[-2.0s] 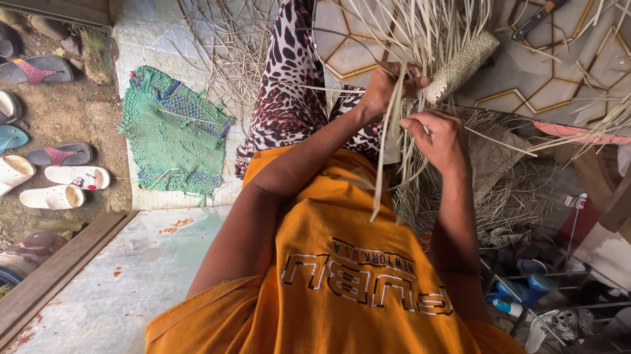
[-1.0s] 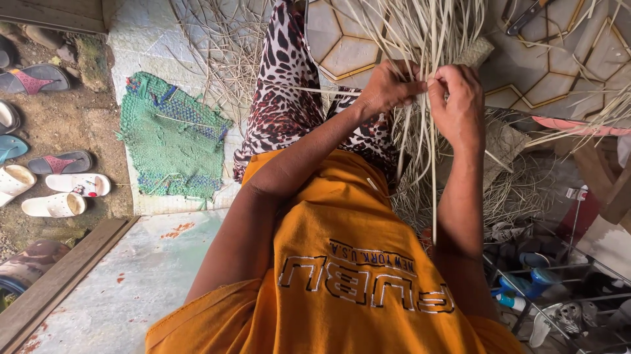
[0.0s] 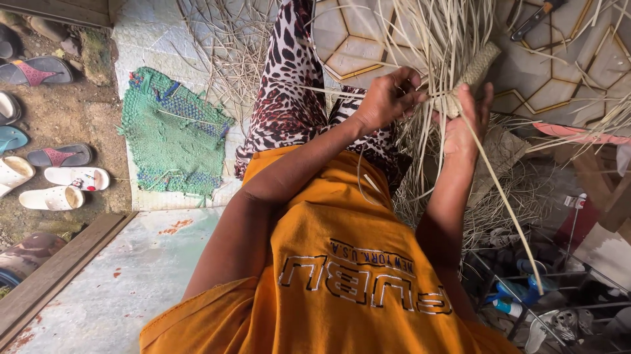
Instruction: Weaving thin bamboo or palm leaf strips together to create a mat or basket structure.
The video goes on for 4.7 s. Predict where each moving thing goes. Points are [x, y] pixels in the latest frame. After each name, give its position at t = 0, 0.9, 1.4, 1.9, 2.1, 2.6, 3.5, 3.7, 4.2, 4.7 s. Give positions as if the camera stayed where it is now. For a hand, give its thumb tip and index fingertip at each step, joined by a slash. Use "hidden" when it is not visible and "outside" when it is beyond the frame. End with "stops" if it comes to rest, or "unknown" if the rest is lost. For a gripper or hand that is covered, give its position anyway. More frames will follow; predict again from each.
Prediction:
left hand: [424, 96]/[419, 91] [421, 100]/[426, 102] [424, 99]/[432, 101] [422, 102]/[427, 102] [422, 102]/[425, 104] [427, 101]/[429, 106] [418, 97]/[424, 90] [418, 99]/[421, 96] stops
right hand: [465, 89]/[492, 80] [470, 85]/[484, 74] [437, 102]/[435, 99] [439, 98]/[434, 88] [436, 108]/[435, 91] [432, 95]/[439, 97] [432, 98]/[428, 101] [432, 93]/[432, 97] [429, 87]/[432, 84] [426, 102]/[424, 100]

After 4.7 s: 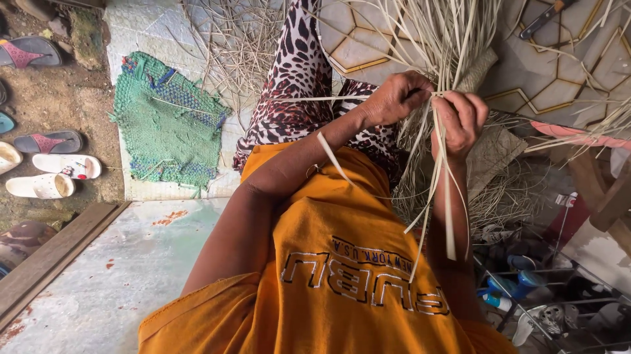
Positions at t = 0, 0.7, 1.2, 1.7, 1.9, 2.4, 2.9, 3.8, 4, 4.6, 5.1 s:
partly woven palm leaf piece with loose strips: [466, 79] [465, 64] [459, 49] [458, 51] [458, 56] [457, 58] [454, 63] [462, 68] [467, 67] [480, 69] [478, 70]
left hand: [425, 95]/[428, 97] [423, 93]/[426, 96] [418, 85]/[420, 78] [418, 87]/[419, 90] [416, 87]/[414, 95] [420, 96]/[418, 100] [421, 97]/[411, 99] [424, 105]/[417, 109] [423, 104]/[417, 108] [439, 100]/[426, 105] [439, 99]/[428, 102]
right hand: [433, 100]/[430, 97] [435, 97]/[428, 92] [429, 82]/[425, 79] [426, 83]/[424, 83] [430, 92]/[424, 96] [428, 85]/[431, 79] [432, 89]/[427, 89] [447, 88]/[439, 82] [436, 82]/[437, 80] [412, 113]/[479, 77] [418, 107]/[468, 92]

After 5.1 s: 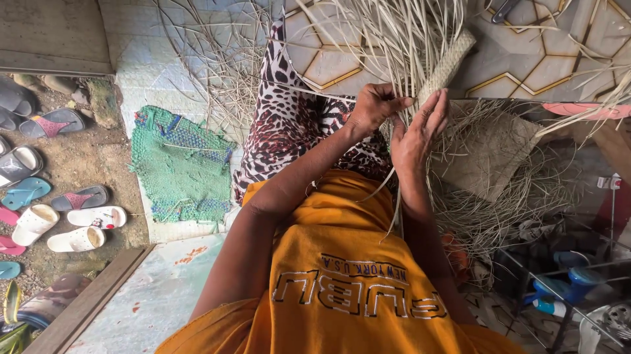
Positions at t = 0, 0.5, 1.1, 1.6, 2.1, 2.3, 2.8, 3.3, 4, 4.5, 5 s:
partly woven palm leaf piece with loose strips: [442, 70] [446, 71] [439, 70] [438, 66] [443, 62] [440, 61] [445, 52] [449, 52] [437, 55] [432, 53] [423, 58]
left hand: [410, 103]/[400, 107] [406, 106]/[405, 103] [404, 97]/[395, 96] [376, 121]/[372, 110] [397, 104]/[400, 103] [401, 97]/[409, 95] [402, 82]/[398, 84] [409, 83]/[410, 79] [393, 85]/[395, 80] [390, 89]/[395, 83] [384, 95]/[388, 91]
right hand: [395, 113]/[438, 91] [419, 98]/[414, 95] [374, 144]/[376, 142] [420, 106]/[434, 84] [435, 95]/[450, 88] [446, 92]/[450, 90] [439, 85]/[438, 85] [439, 77]/[436, 78] [428, 84]/[430, 76] [424, 88]/[428, 80] [415, 92]/[418, 83]

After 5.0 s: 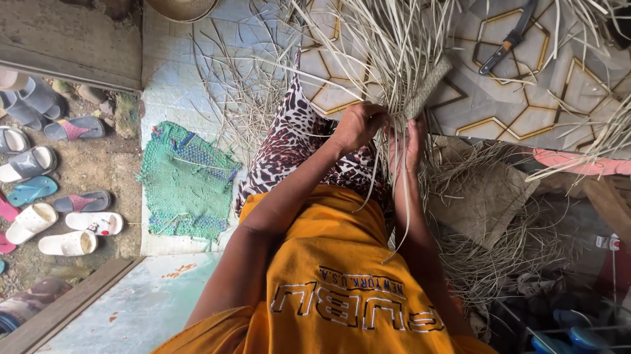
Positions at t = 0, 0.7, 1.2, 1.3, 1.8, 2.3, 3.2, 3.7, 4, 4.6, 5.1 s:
left hand: [385, 118]/[389, 115] [381, 115]/[385, 113] [384, 116]/[389, 116] [383, 117]/[388, 115] [384, 116]/[388, 119] [376, 109]/[380, 110] [380, 113]/[377, 111] [385, 116]/[389, 110] [388, 116]/[392, 107] [389, 118]/[389, 116] [387, 120]/[393, 115]
right hand: [413, 118]/[416, 112] [407, 123]/[407, 102] [393, 114]/[394, 108] [389, 109]/[392, 105] [393, 113]/[395, 115] [390, 122]/[391, 124] [380, 120]/[381, 120] [384, 121]/[387, 122] [386, 118]/[388, 118] [379, 105]/[392, 103] [395, 111]/[392, 111]

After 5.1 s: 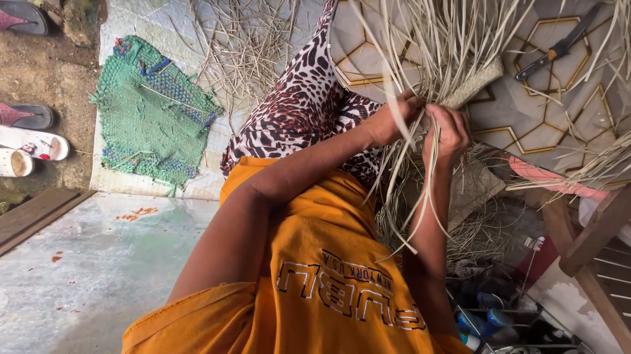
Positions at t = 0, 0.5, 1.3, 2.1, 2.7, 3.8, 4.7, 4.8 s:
left hand: [416, 115]/[423, 110] [416, 113]/[421, 112] [423, 117]/[425, 111] [421, 110]/[425, 109] [424, 114]/[424, 112] [430, 111]/[419, 117] [430, 114]/[423, 114] [425, 111]/[422, 110]
right hand: [431, 108]/[429, 107] [425, 108]/[428, 108] [431, 104]/[433, 101] [425, 114]/[424, 115] [434, 104]/[433, 106] [498, 92]/[520, 75] [435, 118]/[437, 116] [432, 117]/[435, 113]

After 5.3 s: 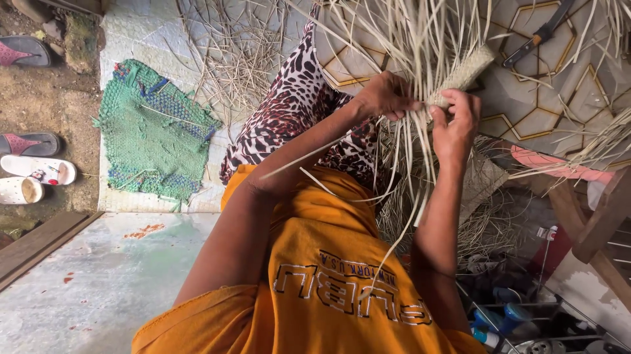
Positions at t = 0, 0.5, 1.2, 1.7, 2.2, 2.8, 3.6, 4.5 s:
left hand: [421, 106]/[410, 104] [407, 111]/[408, 110] [403, 115]/[407, 115] [403, 111]/[408, 114] [406, 114]/[409, 115] [404, 104]/[406, 104] [403, 106]/[409, 107] [412, 112]/[411, 114]
right hand: [433, 108]/[444, 94] [431, 109]/[440, 100] [430, 109]/[440, 103] [426, 106]/[425, 106] [414, 104]/[417, 98] [418, 101]/[418, 102] stops

